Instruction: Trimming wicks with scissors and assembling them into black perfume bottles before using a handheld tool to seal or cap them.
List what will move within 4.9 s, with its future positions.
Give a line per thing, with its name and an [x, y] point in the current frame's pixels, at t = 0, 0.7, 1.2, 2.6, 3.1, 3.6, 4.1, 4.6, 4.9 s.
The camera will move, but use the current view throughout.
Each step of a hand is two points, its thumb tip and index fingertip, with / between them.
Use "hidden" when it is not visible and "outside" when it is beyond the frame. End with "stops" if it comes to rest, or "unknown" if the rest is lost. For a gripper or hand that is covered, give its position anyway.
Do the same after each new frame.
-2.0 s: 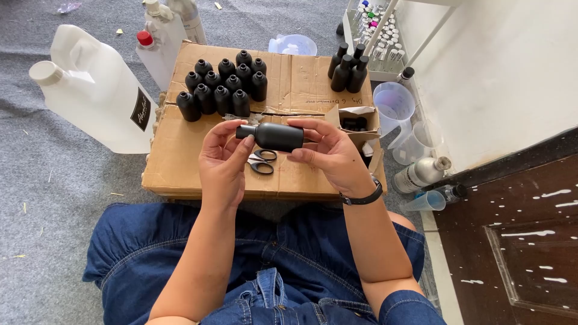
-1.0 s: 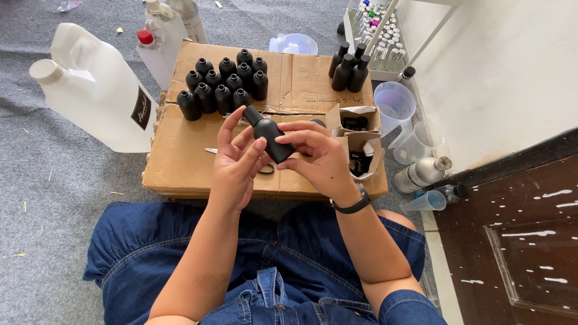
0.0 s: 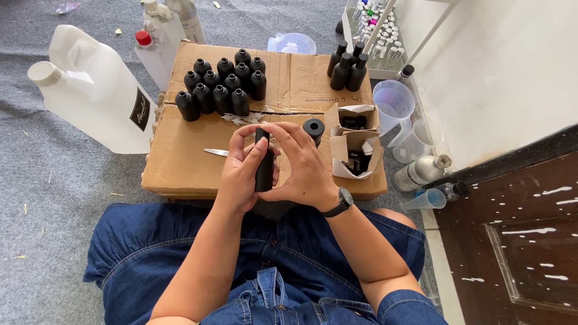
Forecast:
black bottle with cap: [264, 162] [267, 150] [270, 141] [242, 112] [240, 112] [244, 108] [250, 114] [255, 148] [251, 163]
left hand: [259, 140]/[258, 127] [250, 133]/[263, 126] [273, 137]/[266, 125] [237, 105]/[250, 102] [244, 112]/[248, 100] [236, 107]/[247, 101] [249, 114]/[257, 107] [250, 151]/[252, 128] [245, 169]/[250, 141]
right hand: [256, 194]/[264, 125] [256, 192]/[271, 118] [258, 174]/[275, 116] [231, 137]/[249, 85] [231, 134]/[245, 89] [236, 132]/[248, 85] [242, 139]/[255, 99] [264, 144]/[270, 110] [259, 150]/[258, 129]

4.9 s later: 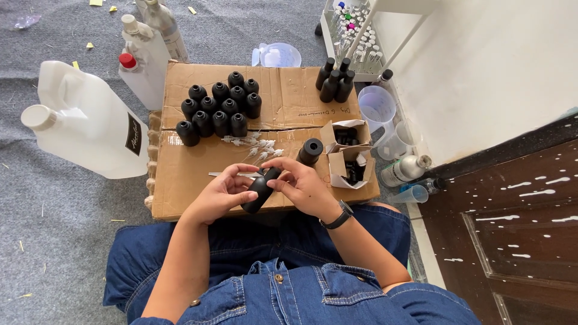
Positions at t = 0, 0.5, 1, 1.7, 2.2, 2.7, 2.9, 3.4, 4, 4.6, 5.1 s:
black bottle with cap: [260, 191] [276, 124] [302, 86] [304, 68] [305, 62] [307, 72] [307, 74] [307, 72] [312, 76] stops
left hand: [255, 197]/[255, 168] [220, 157]/[217, 152] [211, 158]/[212, 155] [208, 157]/[212, 156] [209, 156]/[212, 155] [209, 158]/[213, 157] [210, 158]/[212, 157] [210, 157]/[214, 156] [211, 159]/[215, 160] [210, 164]/[213, 164] [211, 166]/[215, 165]
right hand: [269, 181]/[265, 161] [281, 121]/[283, 105] [303, 81]/[302, 71] [305, 58]/[308, 51] [312, 52]/[311, 46] [312, 68]/[311, 58] [312, 69]/[311, 59] [312, 65]/[312, 55] [284, 113]/[284, 109] [270, 179]/[270, 171] [261, 189]/[255, 178]

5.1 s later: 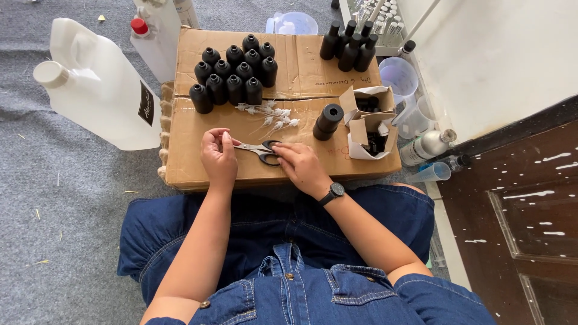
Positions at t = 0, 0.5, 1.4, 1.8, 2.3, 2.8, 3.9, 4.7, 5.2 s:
white spray pump with thin tube: hidden hidden hidden hidden hidden hidden [264, 117] [255, 132] [260, 137]
left hand: [226, 134]/[230, 132] [226, 135]/[230, 133] [227, 134]/[230, 133] [227, 135]/[231, 133] [227, 135]/[232, 133] [227, 135]/[232, 133] [228, 135]/[232, 134] [241, 130]/[240, 123] [268, 141]/[259, 132]
right hand: [278, 159]/[271, 148] [282, 137]/[280, 129] [277, 112]/[275, 108] [278, 114]/[276, 110] [268, 119]/[267, 115] [266, 114]/[268, 112] [267, 127]/[263, 128] [256, 125]/[256, 118] [278, 136]/[279, 124]

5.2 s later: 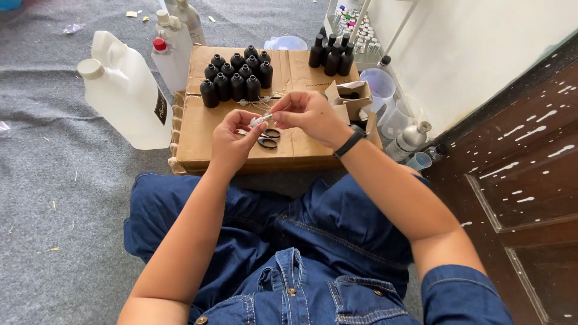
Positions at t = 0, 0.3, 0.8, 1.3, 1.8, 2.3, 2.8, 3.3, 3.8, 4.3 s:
white spray pump with thin tube: [259, 120] [266, 120] [263, 121] [270, 93] [285, 87] [297, 92] [302, 105] [306, 107] [309, 107] [309, 110]
left hand: [266, 125]/[259, 119] [273, 125]/[263, 117] [262, 120]/[261, 117] [277, 94]/[272, 90] [293, 86]/[289, 85] [297, 89]/[298, 100] [298, 93]/[306, 106] [309, 98]/[308, 106] [307, 98]/[306, 102] [306, 101]/[308, 108]
right hand: [273, 116]/[274, 109] [289, 116]/[290, 108] [279, 127]/[278, 122] [286, 92]/[286, 89] [299, 89]/[299, 86] [303, 88]/[304, 88] [307, 94]/[308, 95] [309, 94]/[309, 97] [313, 92]/[313, 96] [314, 91]/[313, 93]

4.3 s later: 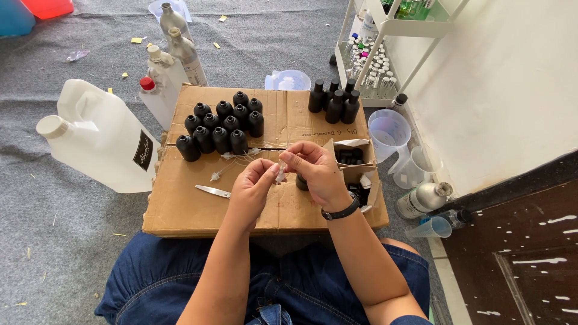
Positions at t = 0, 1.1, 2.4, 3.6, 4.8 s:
white spray pump with thin tube: [281, 174] [281, 174] [279, 181] [277, 190] [277, 186]
left hand: [277, 165]/[280, 171] [281, 171]/[281, 168] stops

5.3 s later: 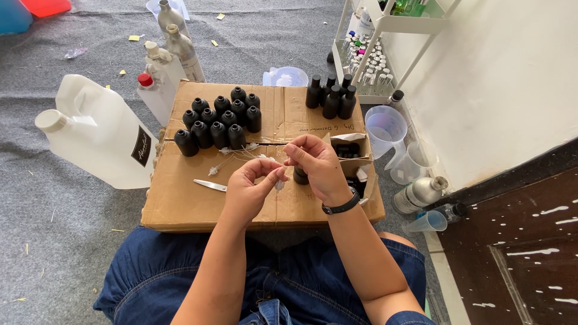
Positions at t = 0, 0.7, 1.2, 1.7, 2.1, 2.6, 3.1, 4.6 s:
white spray pump with thin tube: [279, 181] [276, 178] [274, 167] stops
left hand: [286, 170]/[283, 167] [280, 166]/[283, 166] [275, 164]/[272, 160] [266, 160]/[265, 158] [263, 159]/[262, 155] [269, 163]/[260, 157] [269, 162]/[260, 154] [250, 157]/[249, 152]
right hand: [291, 144]/[289, 146] [283, 155]/[283, 153] [271, 172]/[273, 160] [274, 174]/[278, 158] [283, 159]/[276, 154] [273, 173]/[276, 158] [273, 168]/[276, 154] [272, 174]/[275, 154]

